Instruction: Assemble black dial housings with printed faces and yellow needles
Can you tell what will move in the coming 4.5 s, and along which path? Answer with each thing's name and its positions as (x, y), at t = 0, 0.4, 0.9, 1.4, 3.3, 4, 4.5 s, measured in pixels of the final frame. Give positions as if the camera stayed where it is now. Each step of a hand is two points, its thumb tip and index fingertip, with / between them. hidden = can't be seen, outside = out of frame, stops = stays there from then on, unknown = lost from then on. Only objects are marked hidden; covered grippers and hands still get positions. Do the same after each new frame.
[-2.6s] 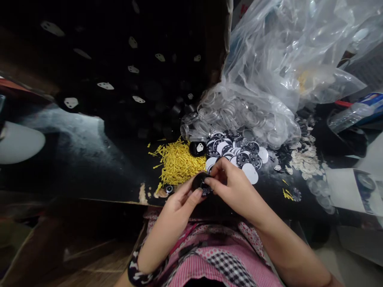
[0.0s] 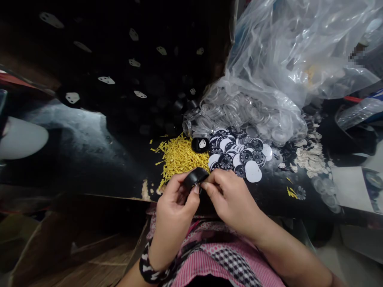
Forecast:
black dial housing: (195, 178) (198, 171) (205, 163) (208, 161) (248, 182) (242, 175) (235, 170)
printed dial face: hidden hidden (206, 163) (208, 161) (249, 181) (242, 175) (235, 170)
yellow needle: hidden hidden hidden (207, 160) (251, 181) (242, 174) (234, 169)
clear plastic cover: hidden hidden hidden (245, 128) (262, 178) (275, 163) (332, 185)
left hand: (202, 184)/(196, 178) (196, 180)/(193, 168) (208, 179)/(204, 169) (204, 157)/(209, 156) (243, 179)/(243, 168) (240, 167)/(240, 161) (230, 162)/(233, 165)
right hand: (205, 183)/(208, 192) (204, 173)/(203, 174) (213, 166)/(212, 166) (240, 130)/(239, 128) (270, 178)/(259, 169) (285, 163)/(271, 156) (345, 186)/(340, 179)

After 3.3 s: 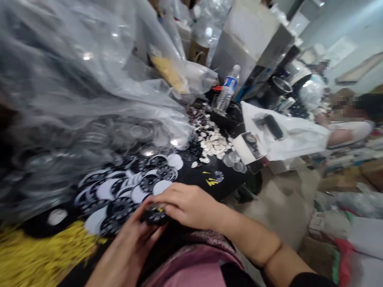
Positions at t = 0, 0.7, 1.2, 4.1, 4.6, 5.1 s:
black dial housing: (155, 214) (130, 223) (124, 220) hidden hidden hidden
printed dial face: (156, 214) (130, 223) (124, 220) hidden hidden hidden
yellow needle: (159, 210) (130, 222) (122, 220) hidden hidden hidden
clear plastic cover: (157, 207) (157, 187) (232, 160) hidden hidden hidden
pile of printed dial faces: (127, 191) (127, 191) (127, 191) (127, 191) (140, 184) (139, 171)
left hand: (141, 221)/(146, 202) (113, 222)/(128, 204) (104, 221)/(122, 214) unknown
right hand: (164, 203)/(152, 200) (162, 184)/(155, 180) (236, 157)/(234, 152) unknown

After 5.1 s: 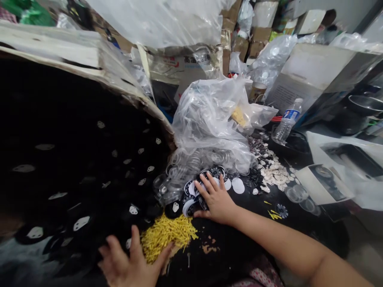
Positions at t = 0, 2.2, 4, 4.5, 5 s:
pile of printed dial faces: (209, 188) hidden (208, 198) stops

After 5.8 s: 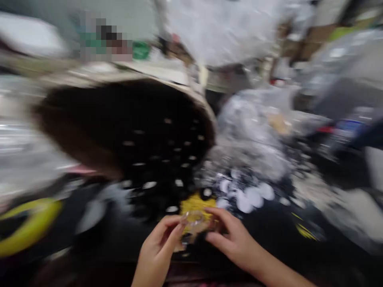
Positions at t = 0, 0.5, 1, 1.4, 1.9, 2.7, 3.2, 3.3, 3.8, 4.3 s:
black dial housing: hidden hidden hidden (138, 197) (212, 233) (207, 219) (211, 219) (212, 221) (216, 251) (188, 242)
printed dial face: hidden hidden hidden (231, 220) (228, 219) (224, 217) (214, 221) (214, 222) (218, 252) (189, 241)
clear plastic cover: (195, 221) (346, 215) hidden hidden hidden hidden hidden hidden hidden hidden
right hand: (207, 240)/(202, 221) (358, 219)/(347, 208) (328, 211)/(324, 203) (238, 217)/(232, 214) (210, 234)/(213, 230) (229, 216)/(220, 206) (220, 214)/(215, 212) (218, 215)/(216, 212) (224, 243)/(217, 236) (205, 224)/(208, 226)

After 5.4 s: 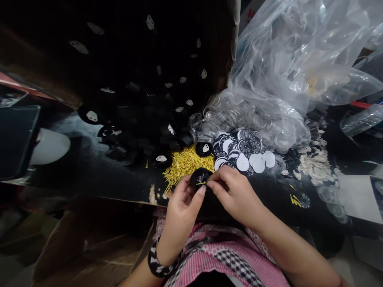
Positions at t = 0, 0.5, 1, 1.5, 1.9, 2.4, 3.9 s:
black dial housing: (200, 179) (202, 175) (207, 168) (210, 172) (208, 173) (192, 194) hidden
printed dial face: (201, 179) (203, 174) (209, 169) (210, 172) hidden hidden hidden
yellow needle: (202, 183) (205, 177) (208, 174) (210, 172) hidden hidden hidden
clear plastic cover: hidden hidden hidden (257, 120) (210, 168) (191, 189) hidden
left hand: (204, 184)/(200, 176) (205, 182)/(202, 170) (207, 173)/(206, 166) (201, 168)/(202, 166) (213, 171)/(212, 160) (193, 201)/(195, 187) unknown
right hand: (210, 182)/(211, 188) (211, 182)/(211, 183) (218, 167)/(216, 168) (255, 122)/(251, 120) (214, 168)/(206, 162) (193, 174)/(199, 186) (226, 166)/(225, 160)

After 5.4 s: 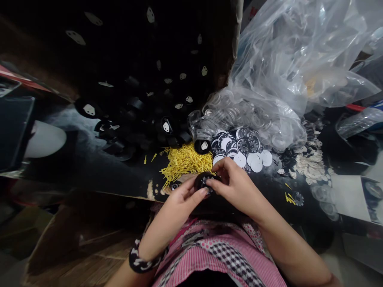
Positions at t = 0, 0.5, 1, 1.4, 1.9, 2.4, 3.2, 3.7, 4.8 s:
black dial housing: (204, 183) (181, 189) (188, 176) (173, 185) (185, 180) (197, 175) (196, 181) (200, 174) (203, 170)
printed dial face: (206, 183) (182, 189) (188, 175) (173, 184) (186, 179) (198, 175) (200, 174) (200, 174) hidden
left hand: (207, 188)/(210, 176) (184, 190)/(183, 180) (185, 177)/(186, 170) (171, 184)/(174, 178) (186, 179)/(189, 173) (201, 179)/(200, 168) (198, 187)/(199, 176) (201, 180)/(201, 175) (198, 166)/(204, 161)
right hand: (209, 181)/(211, 175) (206, 176)/(206, 177) (202, 174)/(205, 177) (204, 173)/(206, 175) (201, 178)/(206, 178) (205, 177)/(205, 180) (205, 184)/(209, 193) (207, 173)/(205, 175) (211, 166)/(201, 158)

